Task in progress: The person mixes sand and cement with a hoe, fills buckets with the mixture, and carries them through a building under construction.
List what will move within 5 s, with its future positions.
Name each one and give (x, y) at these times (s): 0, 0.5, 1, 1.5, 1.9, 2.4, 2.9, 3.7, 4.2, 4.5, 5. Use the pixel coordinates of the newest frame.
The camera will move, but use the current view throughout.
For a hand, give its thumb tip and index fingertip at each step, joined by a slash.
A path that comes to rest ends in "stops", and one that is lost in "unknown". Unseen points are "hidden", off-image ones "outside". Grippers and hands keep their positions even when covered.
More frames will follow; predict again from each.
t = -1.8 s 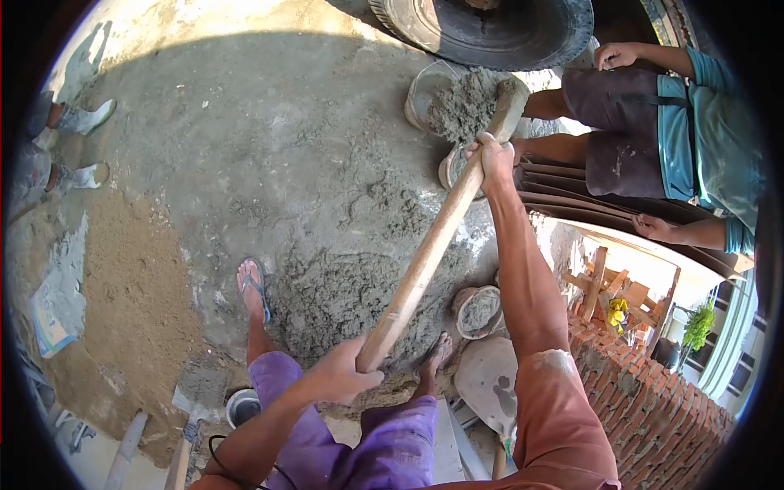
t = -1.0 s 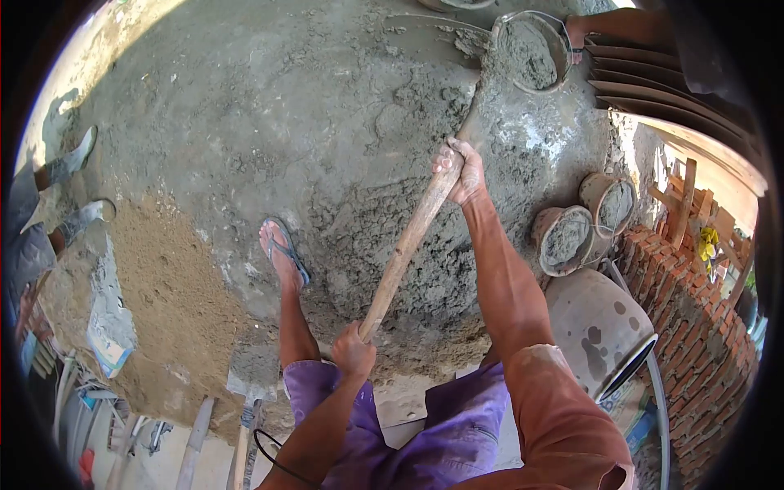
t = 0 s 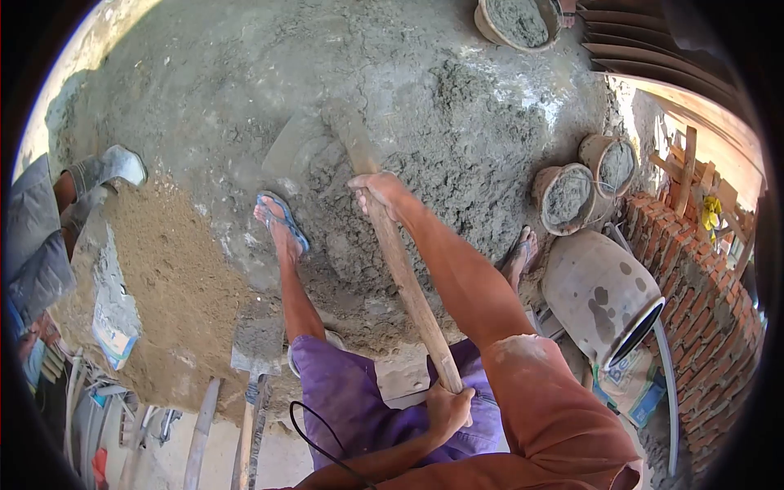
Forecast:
hoe with wooden handle: (390, 239) (515, 220) (489, 267) (680, 211) outside (529, 24) (479, 216) (722, 209) (486, 0) (516, 172) (473, 300)
left hand: (471, 387)/(464, 388) (500, 409)/(500, 401) (497, 450)/(486, 440) unknown
right hand: (355, 182)/(361, 186) (498, 169)/(506, 171) (469, 207)/(470, 212) (541, 96)/(542, 101) outside outside (462, 133)/(465, 140) outside outside (551, 101)/(565, 105) (436, 293)/(443, 286)

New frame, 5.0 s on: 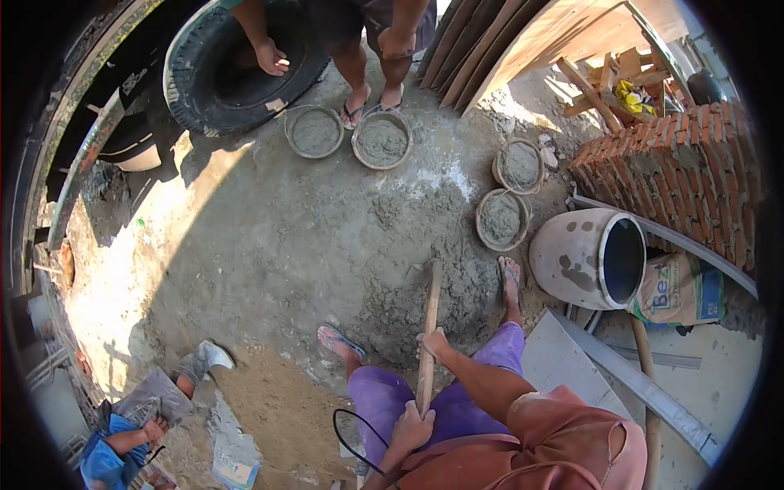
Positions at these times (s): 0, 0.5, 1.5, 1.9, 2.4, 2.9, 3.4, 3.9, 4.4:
hoe with wooden handle: (430, 325) (423, 338) (430, 308) (427, 315) (427, 321) (433, 366) (438, 379) (398, 352) (461, 307)
left hand: (432, 408)/(413, 404) (395, 404)/(387, 369) (406, 375)/(396, 367) (404, 377)/(396, 370) (405, 373)/(404, 373) (434, 409)/(432, 406) (459, 431)/(453, 430) (468, 353)/(466, 355) (581, 304)/(577, 297)
right hand: (419, 333)/(427, 329) (399, 359)/(400, 367) (540, 262)/(537, 260) (525, 209)/(532, 198) (519, 236)/(520, 219) (437, 312)/(442, 315) (419, 360)/(421, 362) (366, 348)/(368, 347) (451, 314)/(447, 305)

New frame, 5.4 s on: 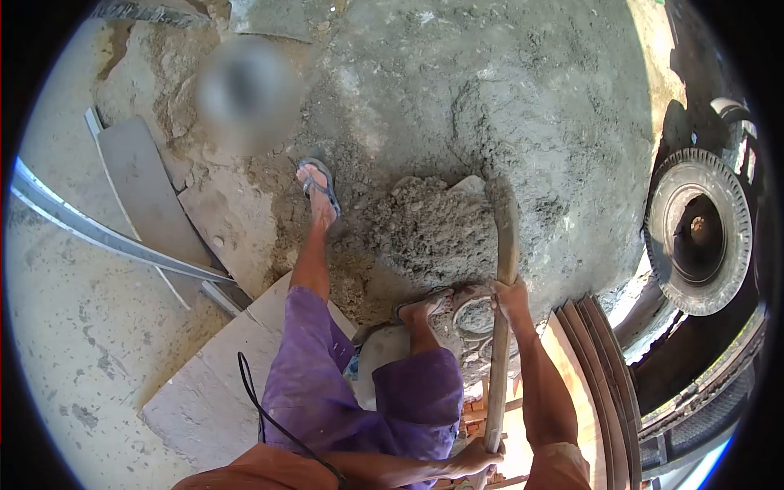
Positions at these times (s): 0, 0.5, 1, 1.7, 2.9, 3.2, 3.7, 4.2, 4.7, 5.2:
hoe with wooden handle: (505, 300) (391, 173) (499, 316) (492, 275) (527, 322) (504, 298) (462, 270) (534, 292) (536, 300) (538, 309)
left hand: (504, 453)/(501, 451) (434, 317)/(430, 317) (523, 444)/(514, 447) (465, 393)/(463, 388) (485, 337)/(483, 322) (434, 335)/(429, 314) (324, 306)/(324, 290) (454, 337)/(446, 313) (554, 456)/(560, 411) (625, 465)/(615, 443)
right hand: (489, 275)/(497, 272) (372, 120)/(381, 123) (480, 274)/(487, 274) (498, 215)/(495, 220) (545, 307)/(540, 314) (516, 278)/(514, 288) (476, 254)/(474, 264) (550, 268)/(551, 277) (533, 301)/(526, 294) (486, 331)/(476, 333)

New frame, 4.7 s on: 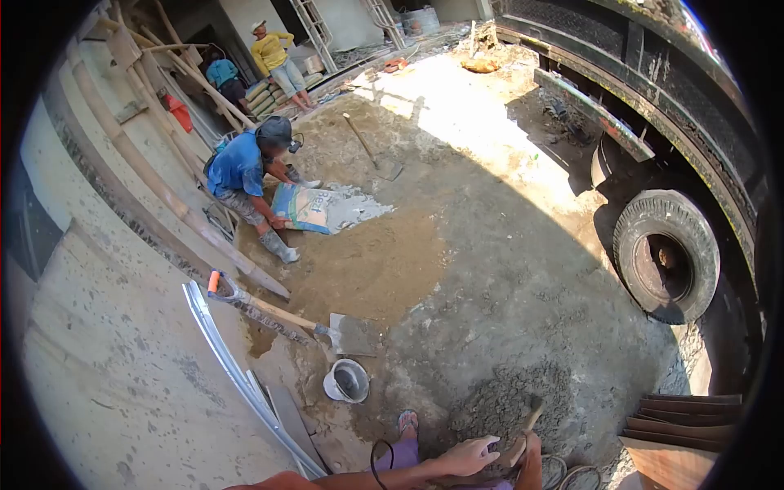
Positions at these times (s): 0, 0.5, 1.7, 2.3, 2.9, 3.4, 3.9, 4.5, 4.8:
mortar bucket with wire handle: (551, 472) (551, 472) (545, 472) (545, 474) (455, 455) (384, 368) (352, 346) (390, 312) (410, 267)
reddish mortar bucket with wire handle: (583, 479) (583, 479) (583, 479) (582, 482) outside (519, 483) (536, 395) (538, 294) (557, 223)
left hand: (498, 452)/(496, 437) (490, 416)/(490, 417) (552, 473)/(545, 479) (554, 476)/(547, 484) (459, 440)/(453, 452) (367, 349)/(369, 362) (325, 320)/(330, 325) (361, 305)/(364, 303) (386, 260)/(390, 257)
right hand: (522, 427)/(520, 428) (517, 465)/(512, 469) (546, 489)/(551, 484) (582, 482)/(572, 489) outside (525, 423)/(517, 422) (531, 415)/(523, 416) (552, 284)/(545, 289) (570, 204)/(566, 207)

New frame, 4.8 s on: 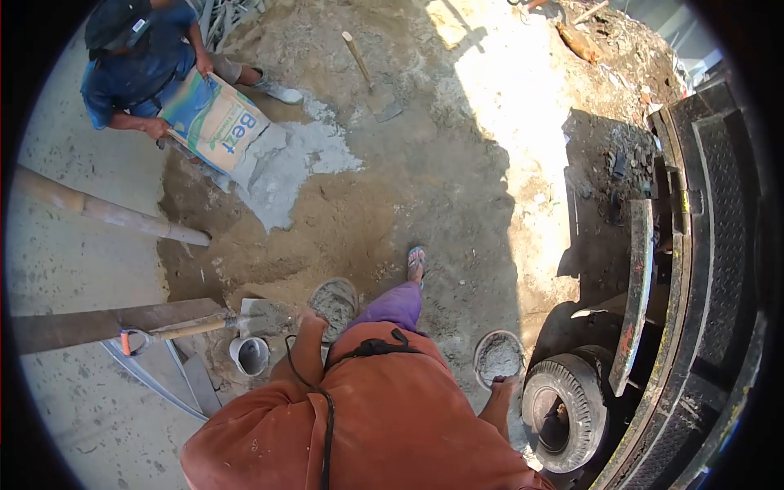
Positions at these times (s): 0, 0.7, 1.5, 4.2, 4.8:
mortar bucket with wire handle: (333, 305) (378, 186) (399, 109) outside outside
reddish mortar bucket with wire handle: (499, 359) (518, 217) (520, 88) outside outside
left hand: (305, 309)/(309, 313) (352, 192)/(359, 194) (385, 112)/(389, 113) outside outside
right hand: (519, 372)/(512, 374) (539, 226)/(537, 230) (540, 91)/(537, 92) outside outside

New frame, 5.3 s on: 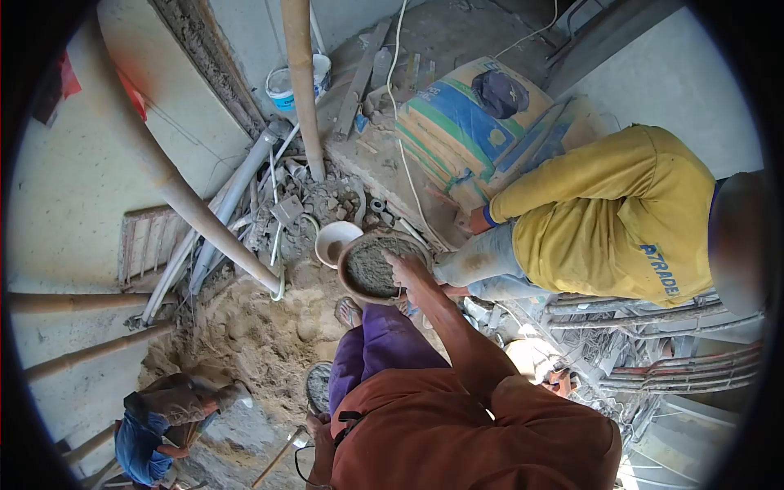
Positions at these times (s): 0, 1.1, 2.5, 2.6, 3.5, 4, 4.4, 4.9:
mortar bucket with wire handle: (321, 388) (313, 238) (357, 76) (355, 71) (358, 38) (383, 27) outside outside
reddish mortar bucket with wire handle: (382, 266) (464, 73) (504, 33) (503, 36) (509, 34) (510, 19) (513, 17) (505, 45)
left hand: (307, 405)/(315, 416) (275, 248)/(280, 259) (326, 70)/(328, 68) (323, 65)/(325, 64) (320, 23)/(325, 24) (353, 9)/(355, 12) outside outside
right hand: (382, 249)/(399, 262) (499, 72)/(504, 88) (545, 43)/(544, 46) (547, 47)/(546, 50) (547, 47)/(546, 51) (540, 30)/(540, 33) (536, 28)/(538, 29) (524, 54)/(524, 56)

